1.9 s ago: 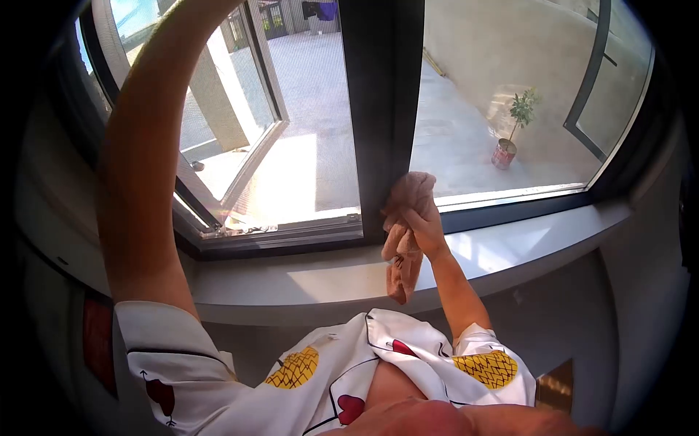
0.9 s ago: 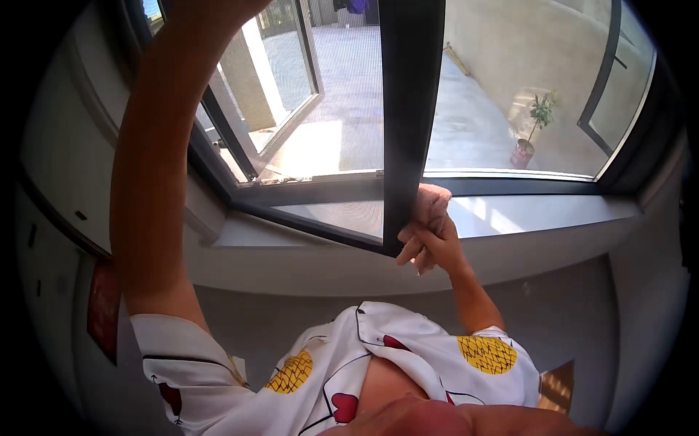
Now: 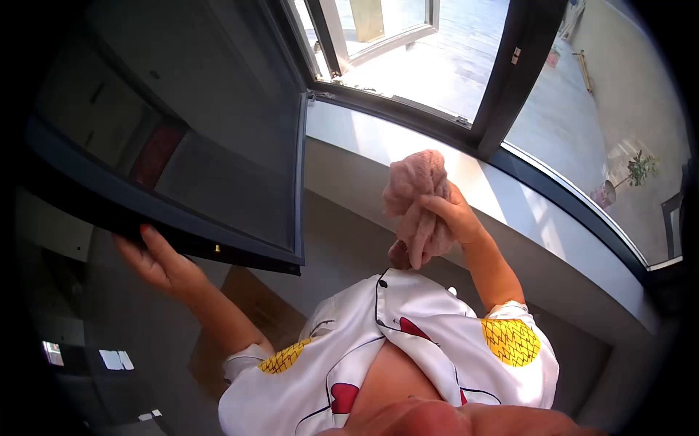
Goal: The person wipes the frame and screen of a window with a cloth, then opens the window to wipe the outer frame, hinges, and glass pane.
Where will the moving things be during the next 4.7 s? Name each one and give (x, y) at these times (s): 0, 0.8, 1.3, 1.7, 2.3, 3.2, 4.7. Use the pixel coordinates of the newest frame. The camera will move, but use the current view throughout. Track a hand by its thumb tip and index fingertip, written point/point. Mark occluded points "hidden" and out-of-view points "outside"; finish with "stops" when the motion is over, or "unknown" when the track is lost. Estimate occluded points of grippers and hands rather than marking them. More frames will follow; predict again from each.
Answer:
pink cloth: (417, 201) (310, 71) (245, 79) outside hidden hidden hidden
dark-framed mesh window screen: (191, 125) (161, 131) (142, 79) (132, 72) (127, 74) (117, 73) (112, 59)
left hand: (139, 227)/(118, 212) (100, 215)/(99, 210) (66, 148)/(46, 147) unknown
right hand: (423, 198)/(409, 179) (320, 58)/(314, 51) (224, 103)/(220, 85) outside unknown

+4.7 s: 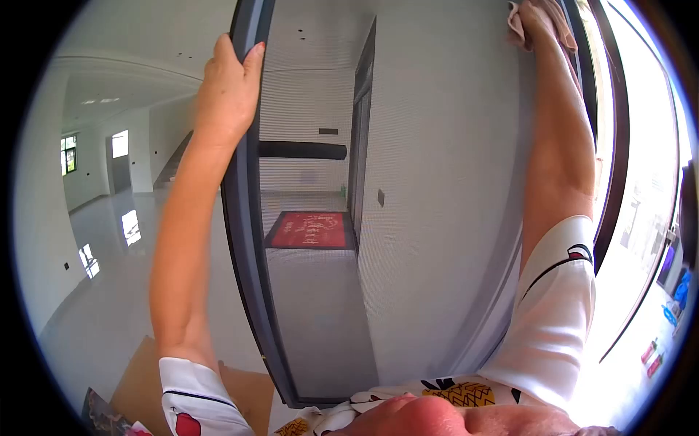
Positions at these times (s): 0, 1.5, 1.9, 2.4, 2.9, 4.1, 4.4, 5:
pink cloth: (541, 20) (524, 121) (434, 252) (505, 233) (561, 216) hidden (512, 274) (455, 214)
dark-framed mesh window screen: (395, 196) (396, 241) stops
left hand: (260, 45)/(227, 41) (347, 173)/(341, 127) (433, 293)/(450, 264) unknown
right hand: (511, 2)/(515, 8) (424, 64)/(425, 44) (402, 279)/(399, 254) unknown

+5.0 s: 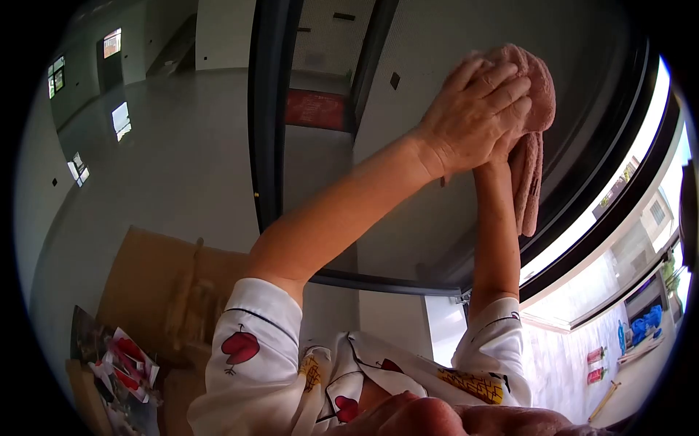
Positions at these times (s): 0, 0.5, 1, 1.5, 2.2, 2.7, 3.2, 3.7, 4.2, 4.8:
pink cloth: (522, 93) (338, 112) (503, 182) (524, 228) (331, 195) (399, 223) (498, 258) (479, 269) (311, 256) (332, 181)
dark-framed mesh window screen: (421, 98) (421, 98) (421, 98) (421, 98) (421, 98) (421, 98) (421, 98) (370, 188) (392, 197) (406, 213)
left hand: (513, 127)/(523, 106) (315, 139)/(323, 97) (490, 215)/(512, 194) (517, 255)/(528, 242) (320, 224)/(331, 202) (390, 252)/(401, 230) (487, 284)/(502, 274) (269, 177)/(248, 157) (270, 174)/(266, 180) (265, 180)/(269, 179)
right hand: (491, 65)/(503, 48) (278, 117)/(278, 87) (457, 177)/(464, 155) (501, 230)/(511, 220) (305, 206)/(310, 185) (360, 226)/(363, 204) (472, 254)/(489, 245) (448, 262)/(462, 251) (294, 253)/(298, 241) (283, 192)/(293, 173)

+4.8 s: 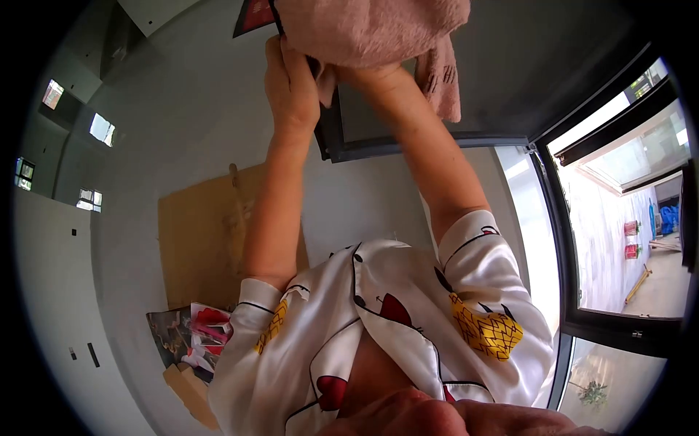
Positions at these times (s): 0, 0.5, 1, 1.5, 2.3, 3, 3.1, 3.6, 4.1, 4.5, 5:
pink cloth: (377, 31) (367, 157) (500, 126) (477, 131) (541, 95) (537, 149) (531, 150) (498, 154) (541, 139) (505, 143) (363, 159)
dark-framed mesh window screen: (470, 54) (408, 46) (412, 24) (415, 31) (459, 7) (456, 36) (439, 34) (433, 33) (428, 22) (414, 49) (440, 64)
left hand: (302, 42)/(302, 45) (329, 76)/(290, 59) (410, 129)/(428, 105) (383, 83)/(398, 58) (452, 90)/(475, 74) (347, 46)/(309, 14) (306, 39)/(250, 19) (317, 34)/(282, 27) (311, 36)/(270, 27) (310, 34)/(272, 26) (332, 40)/(295, 27)
right hand: (317, 61)/(322, 36) (351, 167)/(351, 153) (499, 110)/(508, 108) (447, 114)/(459, 111) (527, 76)/(549, 69) (523, 134)/(538, 131) (518, 137)/(534, 133) (469, 143)/(481, 134) (528, 132)/(538, 129) (502, 133)/(502, 133) (341, 165)/(345, 157)

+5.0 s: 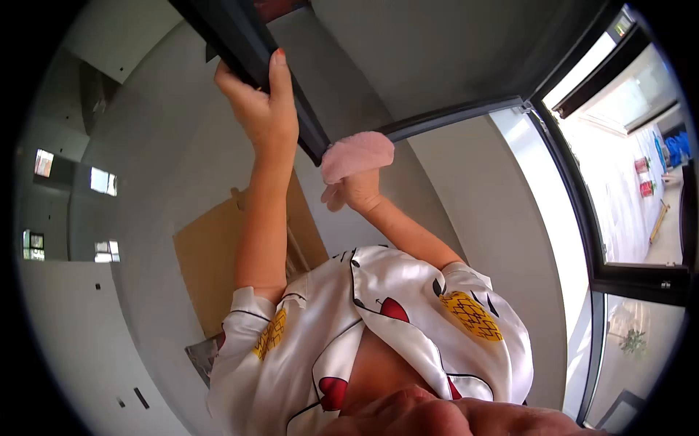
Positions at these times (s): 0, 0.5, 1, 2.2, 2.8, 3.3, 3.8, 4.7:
pink cloth: (356, 159) (515, 56) hidden outside (474, 31) outside (478, 51) hidden
dark-framed mesh window screen: (410, 44) outside outside outside outside outside outside hidden
left hand: (281, 54)/(242, 50) (342, 51)/outside (538, 40)/(565, 12) unknown
right hand: (335, 170)/(337, 162) (491, 43)/(500, 39) unknown

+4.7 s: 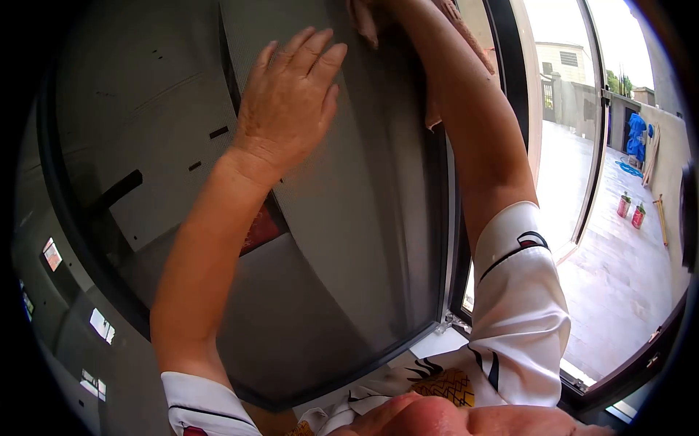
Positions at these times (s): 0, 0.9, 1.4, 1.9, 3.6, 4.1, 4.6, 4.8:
pink cloth: (446, 24) hidden hidden (456, 219) hidden hidden (458, 266) (463, 268)
dark-framed mesh window screen: (268, 185) hidden hidden (319, 277) hidden hidden (331, 276) (333, 283)

